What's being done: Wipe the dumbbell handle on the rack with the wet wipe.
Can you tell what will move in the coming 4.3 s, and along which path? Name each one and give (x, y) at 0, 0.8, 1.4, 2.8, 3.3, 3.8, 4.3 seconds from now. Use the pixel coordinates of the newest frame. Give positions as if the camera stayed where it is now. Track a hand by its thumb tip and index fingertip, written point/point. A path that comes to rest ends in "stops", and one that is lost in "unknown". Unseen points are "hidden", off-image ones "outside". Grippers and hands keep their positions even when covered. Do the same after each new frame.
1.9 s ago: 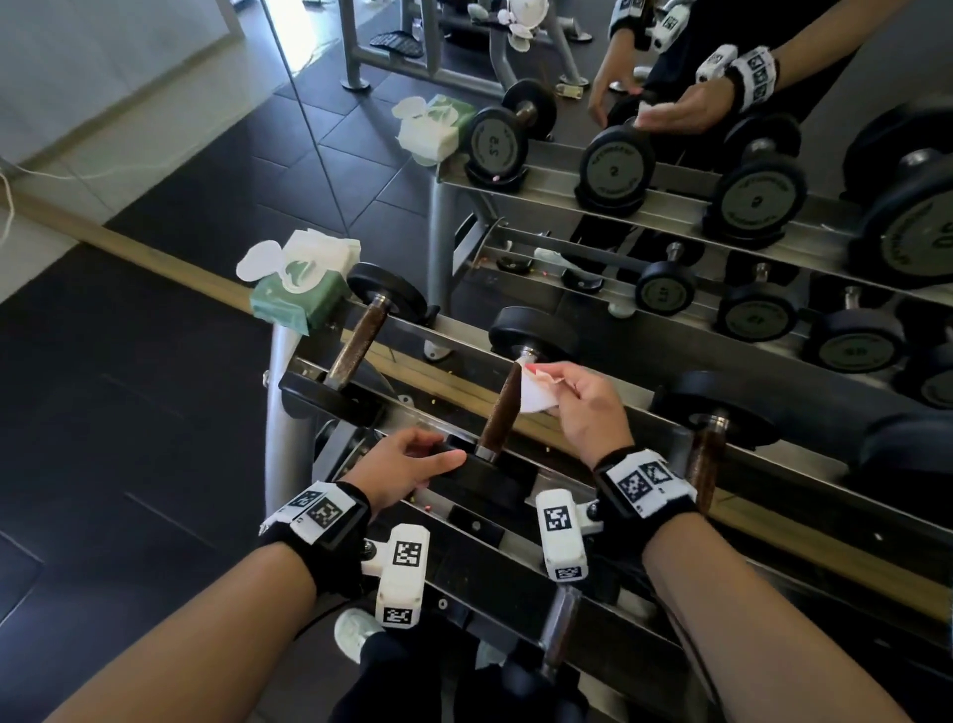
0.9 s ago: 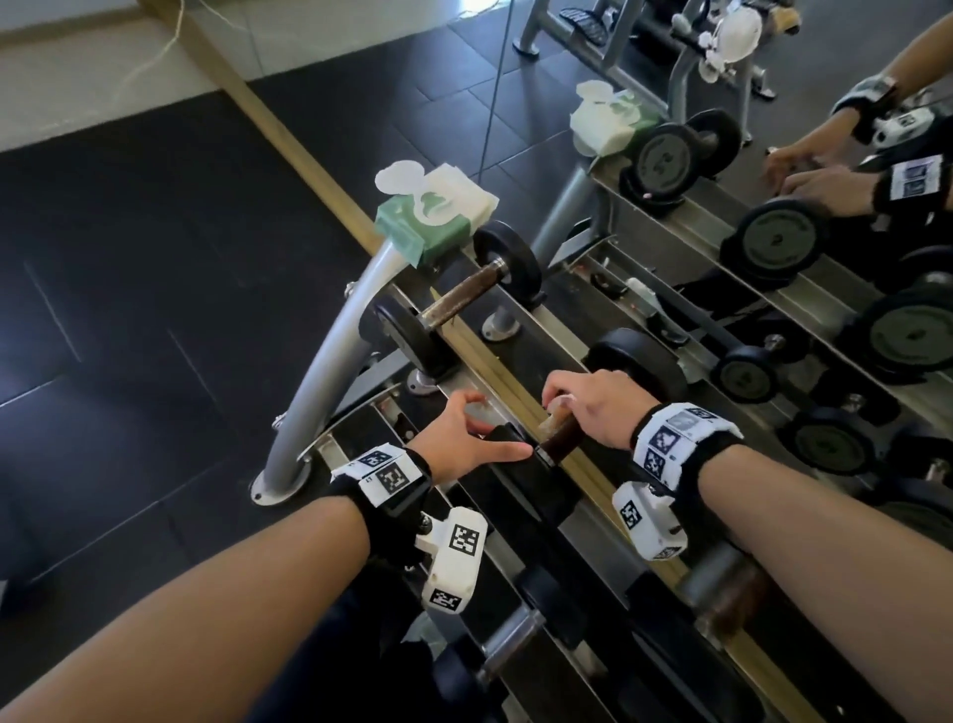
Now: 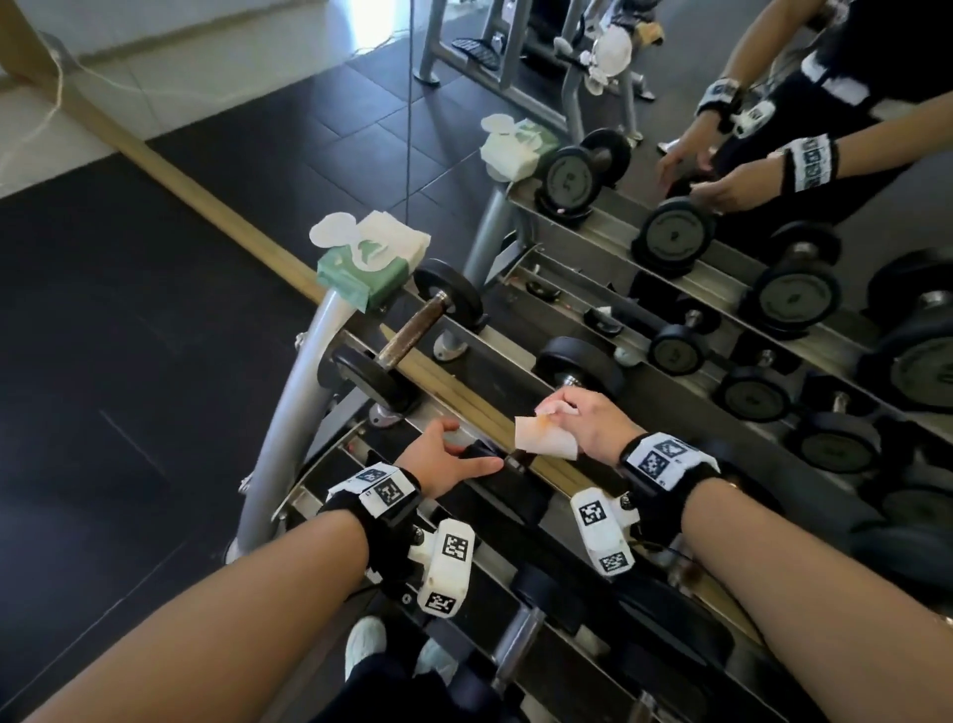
white wet wipe: (543, 435) (749, 496) (714, 507) (684, 551) (698, 545) (682, 555) (697, 531)
left hand: (498, 462)/(457, 423) (675, 542)/(637, 506) (696, 593)/(628, 550) (680, 597)/(623, 551) stops
right hand: (549, 419)/(540, 420) (757, 487)/(745, 482) (734, 514)/(704, 501) (712, 555)/(679, 556) (706, 554)/(689, 551) (708, 548)/(679, 548) (727, 537)/(691, 532)

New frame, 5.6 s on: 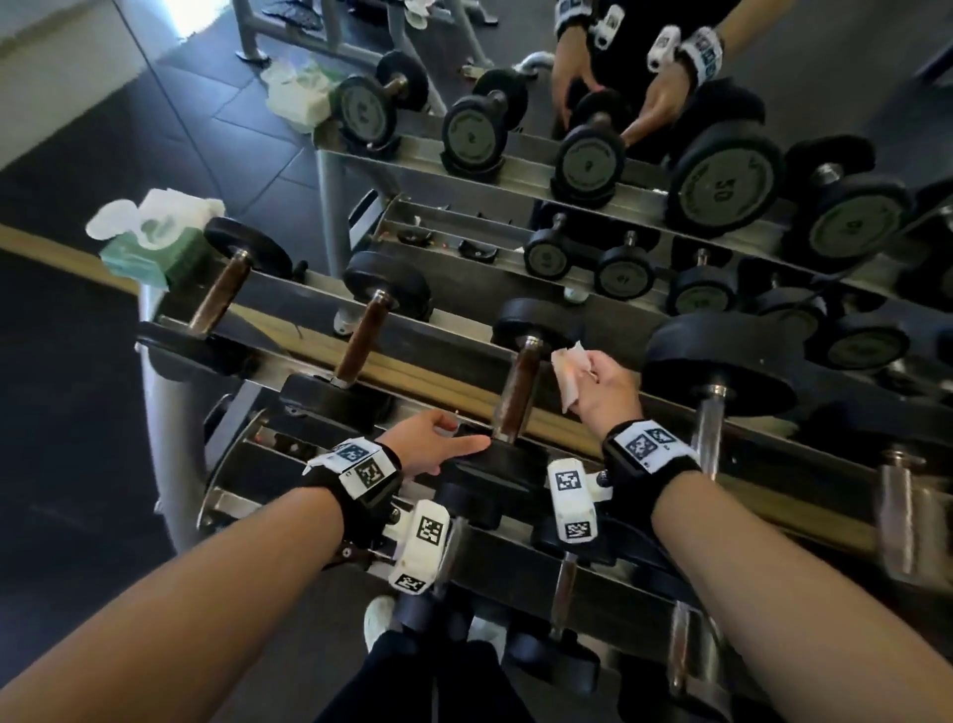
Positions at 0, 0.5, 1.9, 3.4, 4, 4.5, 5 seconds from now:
white wet wipe: (570, 373) (517, 417) (538, 393) (530, 429) (532, 424) (514, 436) (522, 413)
right hand: (568, 364)/(559, 366) (529, 437)/(498, 433) (534, 390)/(527, 368) (526, 425)/(511, 408) (528, 412)/(519, 398) (528, 441)/(508, 441) (521, 416)/(504, 401)

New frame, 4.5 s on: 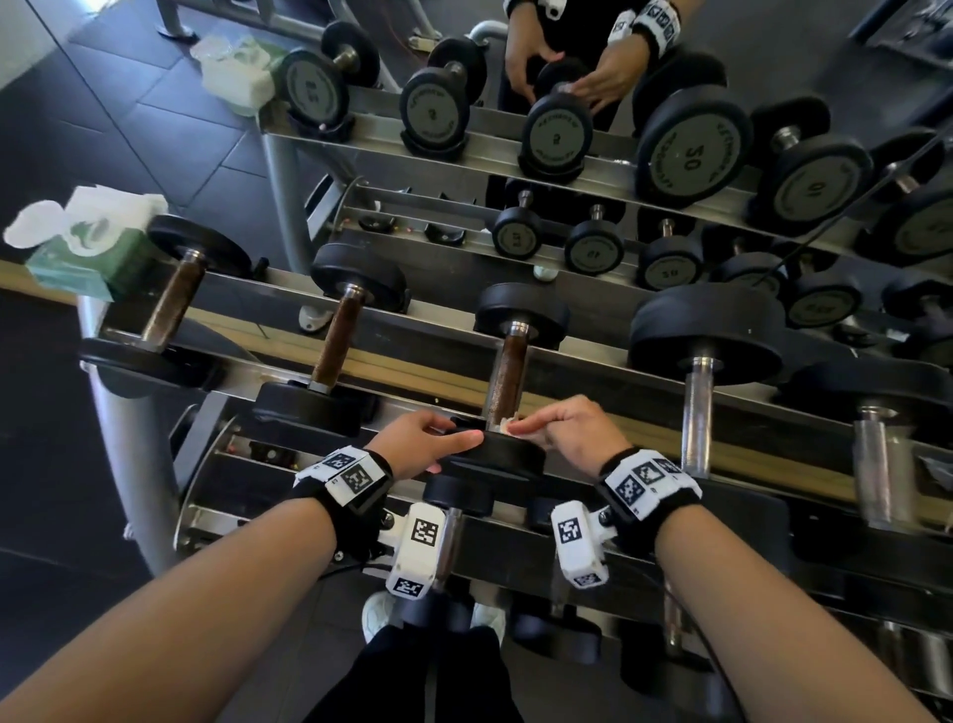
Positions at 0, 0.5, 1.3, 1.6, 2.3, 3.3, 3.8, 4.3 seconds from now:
white wet wipe: (509, 426) (515, 402) (588, 399) (683, 410) (691, 399) (695, 411) stops
left hand: (478, 435)/(457, 427) (484, 433)/(456, 426) (496, 434)/(480, 396) (621, 437)/(600, 404) (690, 482)/(637, 456) (696, 479)/(651, 442) (694, 485)/(650, 446) (691, 485)/(644, 441)
right hand: (523, 430)/(505, 432) (513, 405)/(495, 391) (584, 393)/(573, 386) (681, 401)/(664, 390) (726, 407)/(688, 400) (741, 416)/(674, 414) (728, 415)/(670, 409) (692, 437)/(675, 413)

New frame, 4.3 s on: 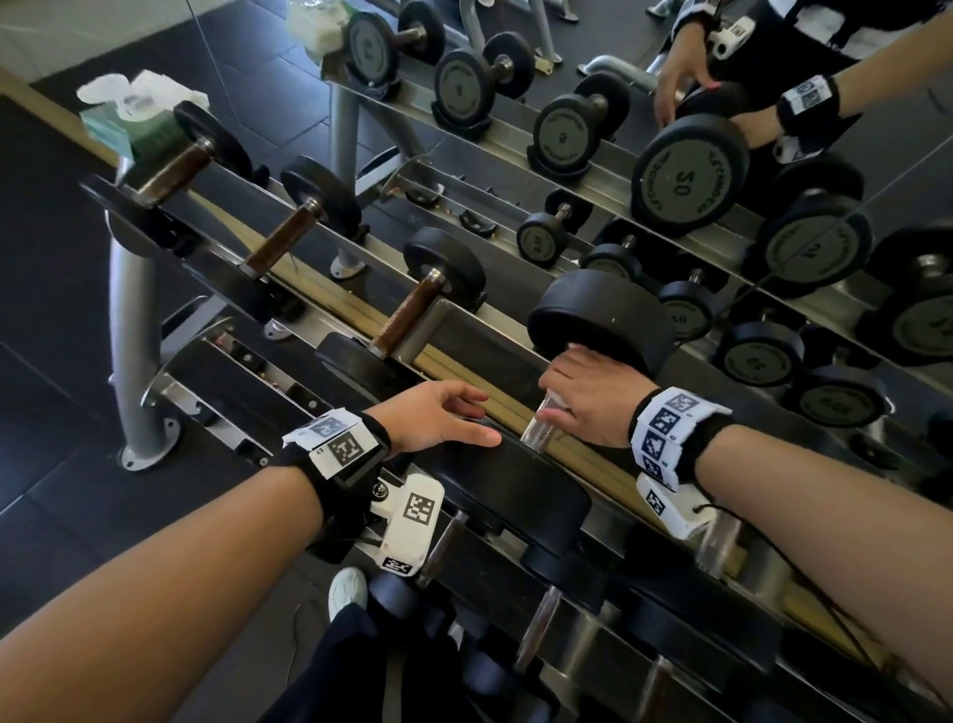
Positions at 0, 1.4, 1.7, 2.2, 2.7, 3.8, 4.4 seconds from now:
white wet wipe: (555, 400) (566, 371) (535, 424) (571, 418) (585, 394) (545, 434) (542, 391)
left hand: (495, 439)/(488, 398) (498, 441)/(499, 398) (499, 440)/(502, 400) (496, 439)/(500, 402) (499, 440)/(510, 404) (503, 441)/(512, 402) (537, 377)/(540, 381)
right hand: (540, 415)/(545, 394) (600, 401)/(554, 368) (560, 450)/(547, 438) (568, 427)/(559, 398) (584, 398)/(578, 375) (544, 452)/(534, 440) (551, 399)/(559, 394)

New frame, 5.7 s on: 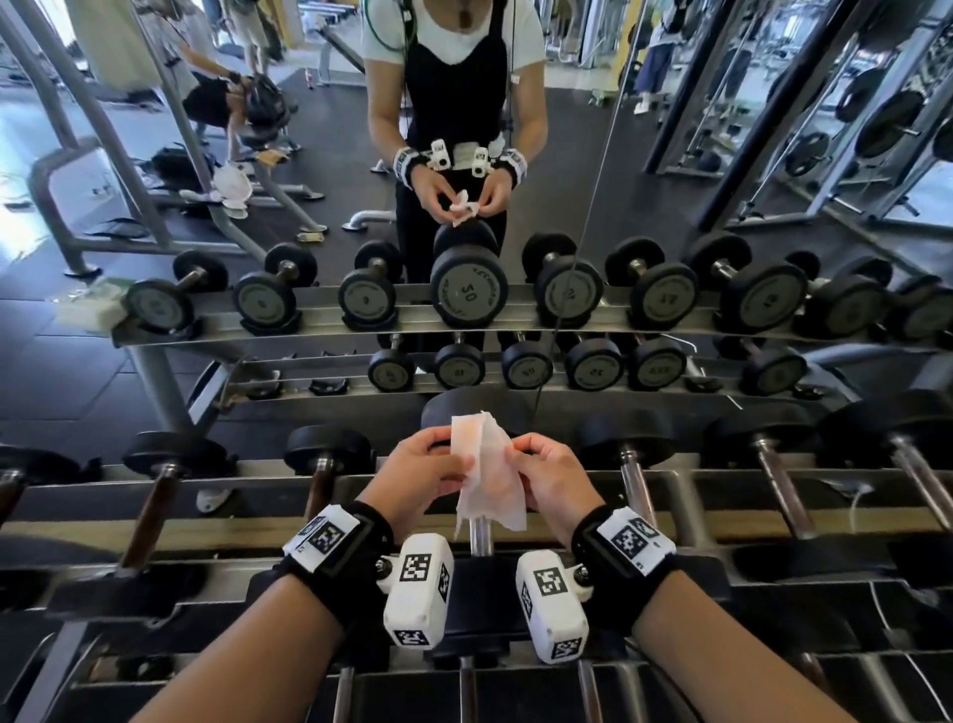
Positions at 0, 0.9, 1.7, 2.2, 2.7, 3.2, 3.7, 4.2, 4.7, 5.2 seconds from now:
white wet wipe: (487, 470) (477, 496) (458, 486) (443, 505) (458, 539) (460, 498) (463, 516) (461, 496) (462, 483) (452, 552)
left hand: (471, 461)/(474, 438) (472, 491)/(462, 488) (466, 476)/(468, 471) (435, 497)/(455, 485) (454, 542)/(474, 539) (452, 514)/(472, 479) (456, 520)/(473, 506) (460, 498)/(473, 484) (469, 487)/(481, 484) (459, 544)/(475, 549)
right hand: (506, 449)/(498, 461) (489, 491)/(487, 475) (517, 575)/(514, 550) (520, 575)/(514, 549) (525, 579)/(520, 554) (519, 577)/(515, 551) (518, 576)/(517, 550) (521, 578)/(517, 552) (525, 579)/(521, 553) (518, 574)/(513, 552)

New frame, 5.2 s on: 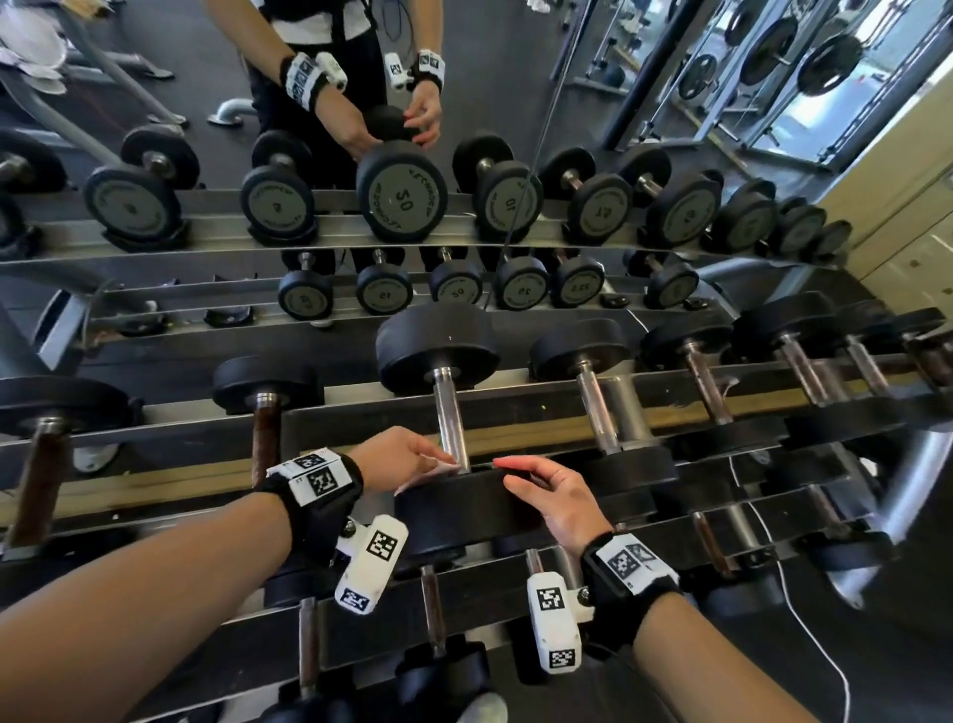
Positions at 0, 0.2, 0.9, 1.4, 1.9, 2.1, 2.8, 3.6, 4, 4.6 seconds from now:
white wet wipe: (432, 473) (437, 466) (563, 409) (572, 390) (583, 403) (583, 397) (603, 428) (601, 404) (599, 431) (579, 397)
left hand: (439, 464)/(454, 468) (439, 452)/(464, 460) (556, 398)/(577, 395) (573, 381)/(577, 378) (589, 390)/(588, 382) (593, 396)/(592, 387) (611, 437)/(617, 440) (608, 412)/(615, 406) (597, 419)/(610, 418) (582, 398)/(579, 388)
right hand: (504, 484)/(498, 464) (513, 477)/(509, 459) (644, 460)/(645, 446) (648, 459)/(646, 446) stops

